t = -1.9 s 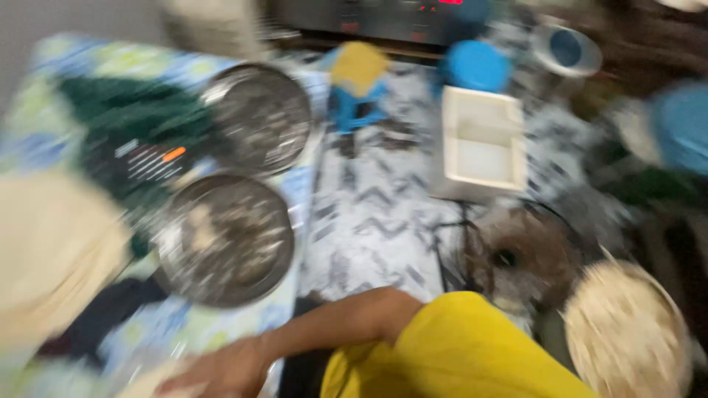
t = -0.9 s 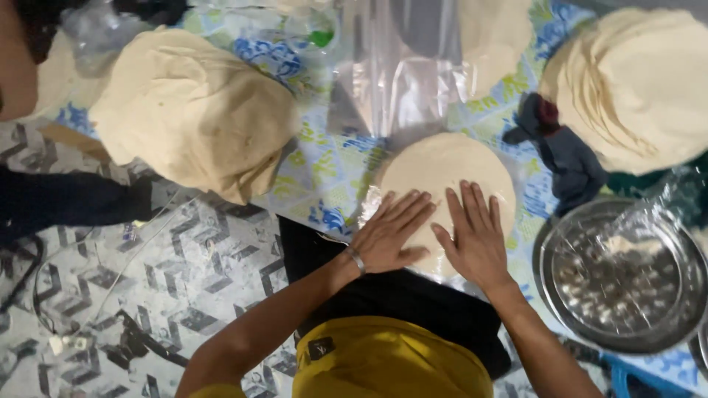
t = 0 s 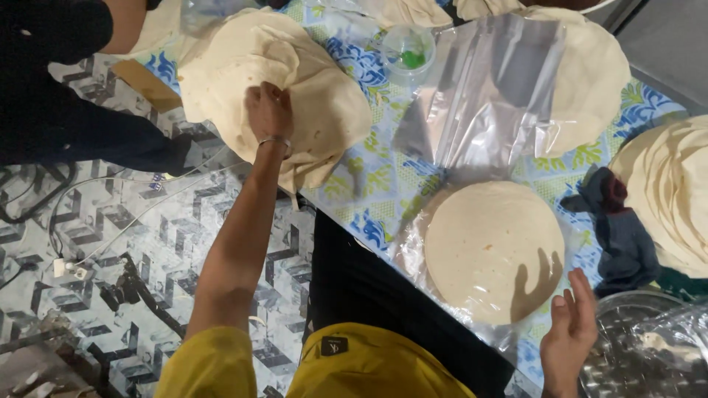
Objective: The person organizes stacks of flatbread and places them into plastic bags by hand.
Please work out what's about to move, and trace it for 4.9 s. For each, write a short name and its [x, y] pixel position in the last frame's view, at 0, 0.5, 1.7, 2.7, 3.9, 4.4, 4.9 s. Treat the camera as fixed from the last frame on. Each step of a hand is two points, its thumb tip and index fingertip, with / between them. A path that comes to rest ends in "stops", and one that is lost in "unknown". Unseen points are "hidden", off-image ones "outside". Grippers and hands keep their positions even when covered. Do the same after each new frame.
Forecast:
plain round flatbread: [293, 116] [477, 270] [500, 243] stops
clear plastic sheet: hidden hidden hidden [472, 105] [512, 290] [507, 300] [502, 307]
left hand: [287, 91]/[276, 91] [481, 344]/[493, 342] [463, 208]/[462, 183] [439, 152]/[435, 140] [478, 272]/[481, 259] [473, 257]/[485, 253] [516, 280]/[517, 272]
right hand: [560, 298]/[571, 274] [510, 283]/[494, 271] [564, 268]/[571, 268] [475, 288]/[516, 245] unknown

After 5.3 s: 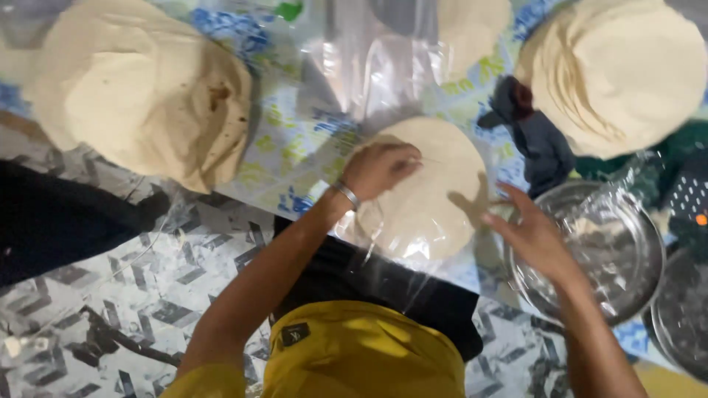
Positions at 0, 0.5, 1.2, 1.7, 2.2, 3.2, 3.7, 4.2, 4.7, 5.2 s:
clear plastic sheet: [415, 232] [429, 213] [428, 206] [414, 205] stops
flatbread with dark brown spots: [205, 116] [205, 116] [205, 116] [205, 116] [205, 116] [200, 148] [325, 242] [446, 282] [532, 275] [460, 244]
clear plastic sheet: hidden hidden hidden hidden hidden hidden [394, 292] [429, 307] [466, 322] [505, 337]
left hand: [419, 164]/[418, 156] [382, 158]/[397, 131] [440, 207]/[441, 167] [431, 195]/[431, 153] [221, 141]/[196, 125] [213, 180]/[206, 163] [318, 270]/[327, 241] [411, 347]/[421, 331] [466, 238]/[474, 192] [406, 219]/[404, 199]
right hand: [484, 217]/[500, 182] [503, 180]/[502, 184] [503, 170]/[501, 174] [465, 198]/[482, 166] [427, 239]/[438, 185] [394, 225]/[388, 195] [350, 211]/[336, 203] [504, 262]/[480, 254] [704, 288]/[658, 267] [537, 243]/[521, 230]

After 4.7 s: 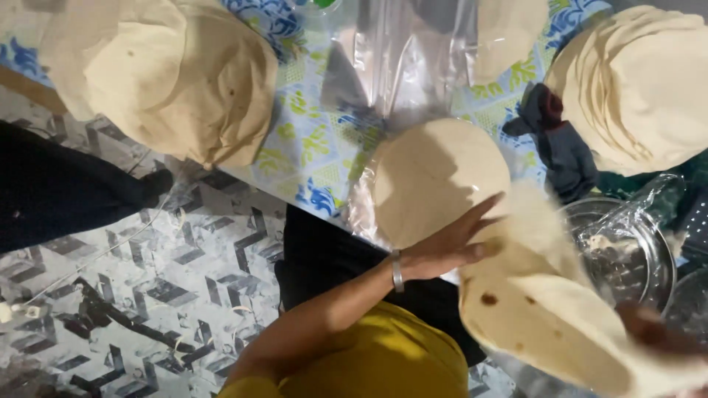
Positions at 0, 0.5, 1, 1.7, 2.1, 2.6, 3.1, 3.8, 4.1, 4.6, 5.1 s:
flatbread with dark brown spots: [548, 304] [476, 264] [451, 197] [446, 208] stops
clear plastic sheet: [470, 340] [509, 361] [473, 305] [512, 294] [511, 289] [442, 257] [436, 216] [442, 219] stops
pale folded flatbread: [135, 61] [135, 61] [135, 61] [135, 61] [135, 61] [135, 61] [135, 61] [135, 61] [135, 61] [128, 67] [96, 58]
left hand: [486, 260]/[497, 213] [426, 233]/[425, 212] [400, 189]/[405, 162] [504, 315]/[510, 298] [491, 286]/[498, 279] [399, 205]/[406, 197] [413, 130]/[415, 101] [442, 205]/[456, 164] [383, 171]/[389, 136] [172, 85]/[160, 72] [85, 44]/[90, 41]
right hand: outside/[678, 312] [555, 271]/[539, 256] [507, 222]/[508, 226] [562, 249]/[560, 244] [529, 278]/[576, 237] [541, 213]/[538, 218] [530, 190]/[527, 194] [451, 202]/[480, 169] [475, 217]/[515, 181] [514, 232]/[536, 194] [539, 253]/[539, 219]

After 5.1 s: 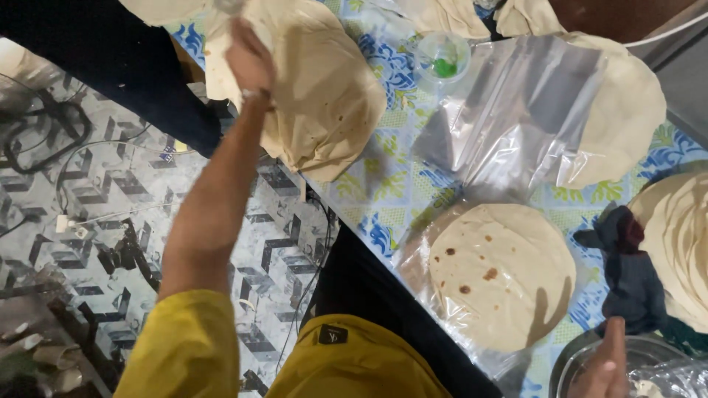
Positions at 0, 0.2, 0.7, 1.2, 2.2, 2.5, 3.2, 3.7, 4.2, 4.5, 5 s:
pale folded flatbread: [252, 44] [267, 44] [263, 35] hidden hidden hidden hidden hidden hidden hidden hidden
flatbread with golden spots: hidden hidden hidden [307, 93] [307, 93] [312, 91] [399, 255] outside outside [528, 295] [520, 293]
left hand: [253, 32]/[256, 30] [265, 38]/[270, 35] [227, 15]/[221, 9] [323, 140]/[308, 112] [354, 132]/[352, 121] [361, 104]/[362, 88] unknown
right hand: [605, 361]/[612, 326] [605, 364]/[608, 331] [582, 335]/[582, 306] [587, 339]/[589, 315] [581, 333]/[570, 304] [587, 329]/[577, 305] [591, 343]/[594, 320] outside outside [606, 329]/[605, 334] [559, 306]/[605, 290]

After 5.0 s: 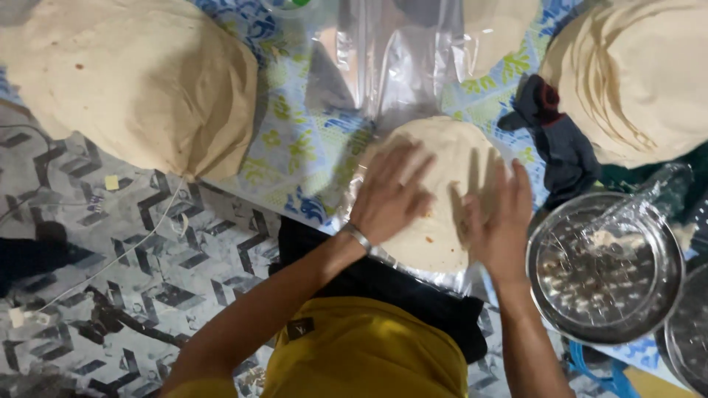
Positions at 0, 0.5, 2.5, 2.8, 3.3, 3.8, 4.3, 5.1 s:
clear plastic sheet: hidden [370, 57] [393, 270] [453, 321] [448, 244] [455, 204] [440, 227] [446, 231]
clear plastic sheet: hidden hidden hidden hidden [529, 313] [524, 279] [513, 288] [484, 318]
left hand: [424, 195]/[422, 157] [357, 124]/[354, 114] [398, 213]/[415, 199] [473, 268]/[498, 266] [414, 173]/[417, 164] [409, 154]/[426, 126] [391, 154]/[414, 153] [405, 191]/[403, 171]
right hand: [466, 202]/[497, 168] [440, 215]/[464, 175] unknown

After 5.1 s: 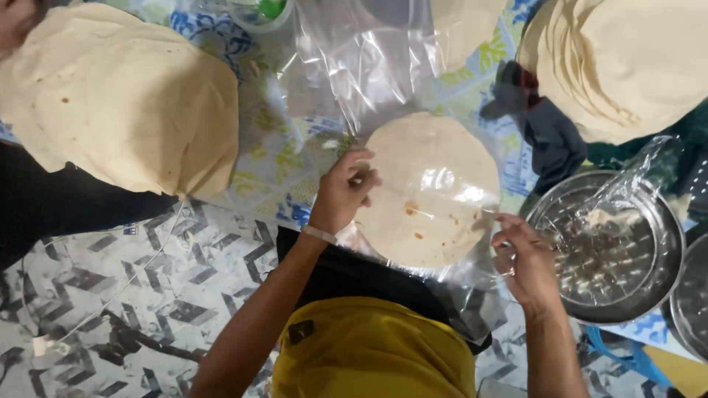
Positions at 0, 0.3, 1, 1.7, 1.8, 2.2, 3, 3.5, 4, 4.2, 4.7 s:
clear plastic sheet: [470, 301] [469, 335] [453, 344] [457, 339] [457, 344] [552, 291] hidden hidden hidden hidden hidden
pale floppy flatbread: hidden hidden hidden hidden hidden hidden [165, 139] [165, 139] [180, 141] [202, 156] [433, 233]
left hand: [378, 178]/[375, 158] [359, 211]/[350, 190] [391, 201]/[396, 199] [401, 261]/[430, 210] [399, 270]/[433, 212] [397, 275]/[433, 215] [319, 221]/[312, 189] [155, 139]/[118, 125] [203, 132]/[186, 124] [220, 134]/[217, 117] [421, 217]/[455, 189]
right hand: [508, 226]/[500, 219] [481, 257]/[473, 257] [468, 277]/[465, 277] [466, 279]/[463, 278] [471, 281]/[470, 280] [440, 243]/[468, 197] [421, 261]/[444, 188] [429, 248]/[449, 183] [440, 235]/[423, 216] [426, 240]/[440, 189] [469, 220]/[473, 179]

